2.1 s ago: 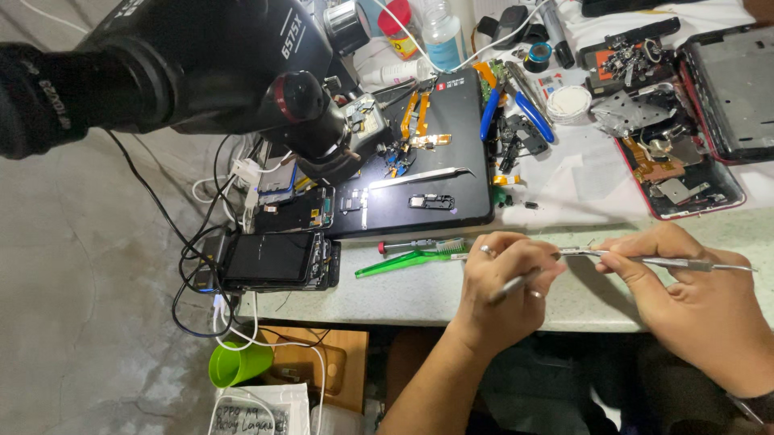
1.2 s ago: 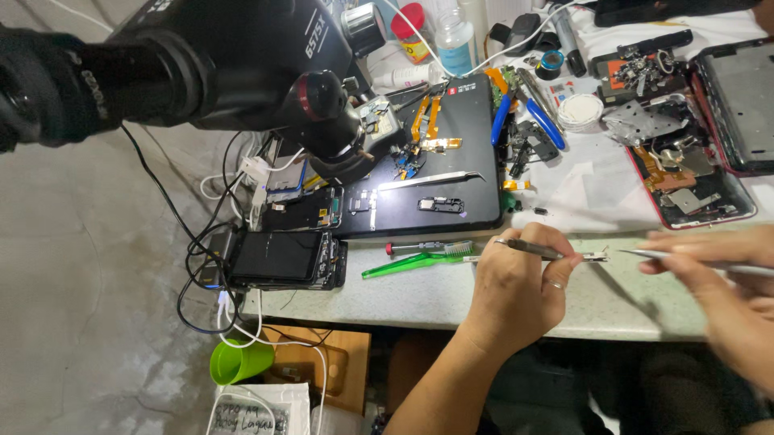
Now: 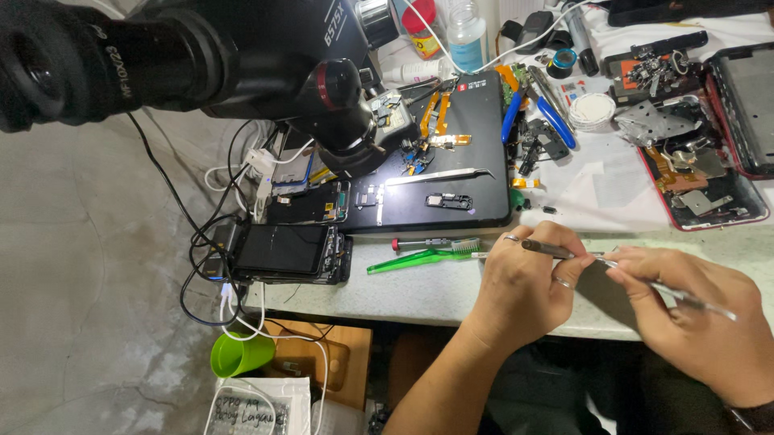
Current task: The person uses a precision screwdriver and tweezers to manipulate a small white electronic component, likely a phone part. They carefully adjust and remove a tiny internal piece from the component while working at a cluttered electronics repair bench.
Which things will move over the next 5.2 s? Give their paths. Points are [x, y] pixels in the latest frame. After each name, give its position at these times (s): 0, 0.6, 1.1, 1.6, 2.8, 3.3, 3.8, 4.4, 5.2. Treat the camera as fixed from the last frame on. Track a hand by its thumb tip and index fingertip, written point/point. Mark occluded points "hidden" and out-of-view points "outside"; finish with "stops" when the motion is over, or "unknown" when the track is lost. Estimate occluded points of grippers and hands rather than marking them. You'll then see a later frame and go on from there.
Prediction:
slim dark metal precision screwdriver: [553, 250] [527, 260] [514, 319] [517, 320] [510, 254] [531, 285] [549, 258] [546, 247] [549, 248]
silver metal tweezer-like pick tool: [671, 291] [663, 280] [674, 267] [681, 264] [678, 268] [670, 263] [698, 256] [710, 257] [687, 254]
thin white phone part: [590, 256] [582, 257] [569, 256] [573, 256] [575, 259] [578, 253] [598, 253] stops
left hand: [586, 260]/[574, 261] [568, 261]/[558, 262] [554, 298]/[544, 300] [551, 292]/[544, 295] [555, 256]/[541, 255] [568, 272]/[562, 274] [589, 257]/[580, 254] stops
right hand: [616, 275]/[628, 265] [610, 271]/[626, 262] [612, 263]/[625, 257] [620, 260]/[630, 260] [612, 262]/[630, 262] [612, 261]/[632, 263] [645, 258]/[641, 256] [661, 256]/[659, 253] [633, 264]/[650, 273]

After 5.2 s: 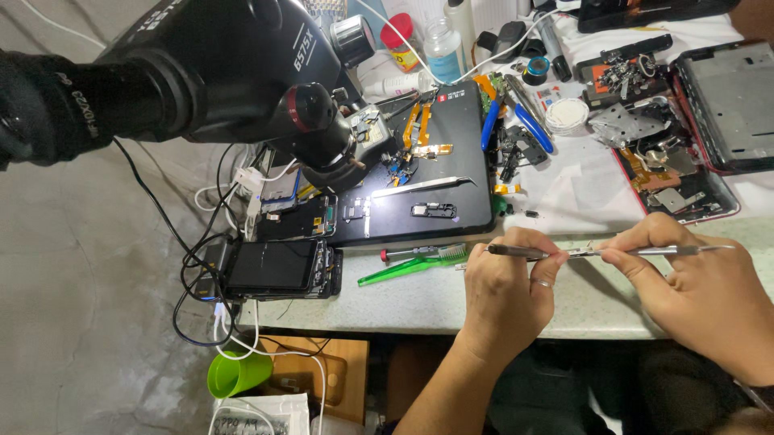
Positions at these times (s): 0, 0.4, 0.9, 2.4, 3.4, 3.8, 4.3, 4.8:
slim dark metal precision screwdriver: [522, 251] [521, 248] [518, 246] [516, 231] [516, 233] [516, 231] [512, 241] [495, 267]
silver metal tweezer-like pick tool: [659, 250] [648, 245] [647, 242] [649, 217] [676, 257] [640, 262] [627, 269] [622, 258]
thin white phone part: [573, 254] [573, 252] [573, 252] [569, 254] [570, 248] [567, 250] [564, 249] [546, 253]
left hand: [560, 255]/[550, 251] [561, 254]/[549, 251] [556, 252]/[547, 250] [556, 247]/[543, 238] [554, 242]/[541, 234] [558, 246]/[545, 236] [548, 248]/[541, 243] [528, 261]/[523, 258]
right hand: [608, 263]/[627, 271] [604, 256]/[618, 262] [607, 253]/[611, 253] [598, 239]/[612, 245] [620, 258]/[617, 247] [594, 266]/[599, 253] [587, 265]/[594, 257] [577, 257]/[588, 252]

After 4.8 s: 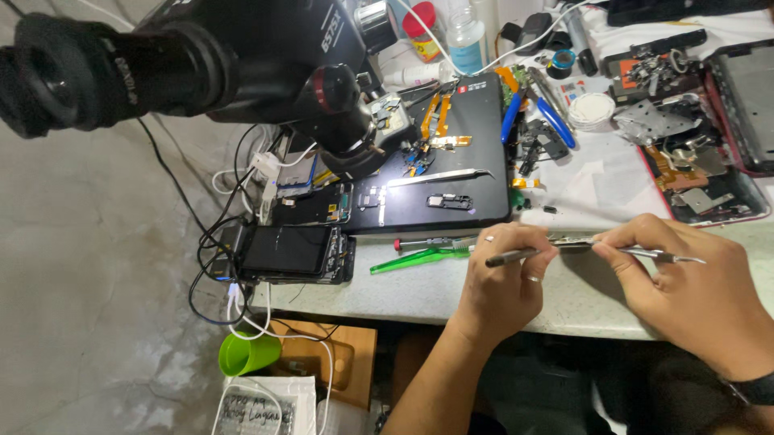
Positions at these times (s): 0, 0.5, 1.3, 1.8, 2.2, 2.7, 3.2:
slim dark metal precision screwdriver: [516, 255] [486, 302] [498, 304] [497, 261] [496, 232] [506, 240] [505, 212]
silver metal tweezer-like pick tool: [647, 253] [647, 248] [646, 245] [648, 253] [658, 246] [655, 237] [649, 244]
thin white phone part: [568, 244] [552, 243] [554, 242] [557, 246] [561, 237] stops
left hand: [550, 251]/[546, 247] [523, 277]/[513, 274] [527, 275]/[521, 275] [535, 255]/[524, 254] [540, 234]/[524, 232] [551, 231]/[536, 233] [547, 226]/[519, 198]

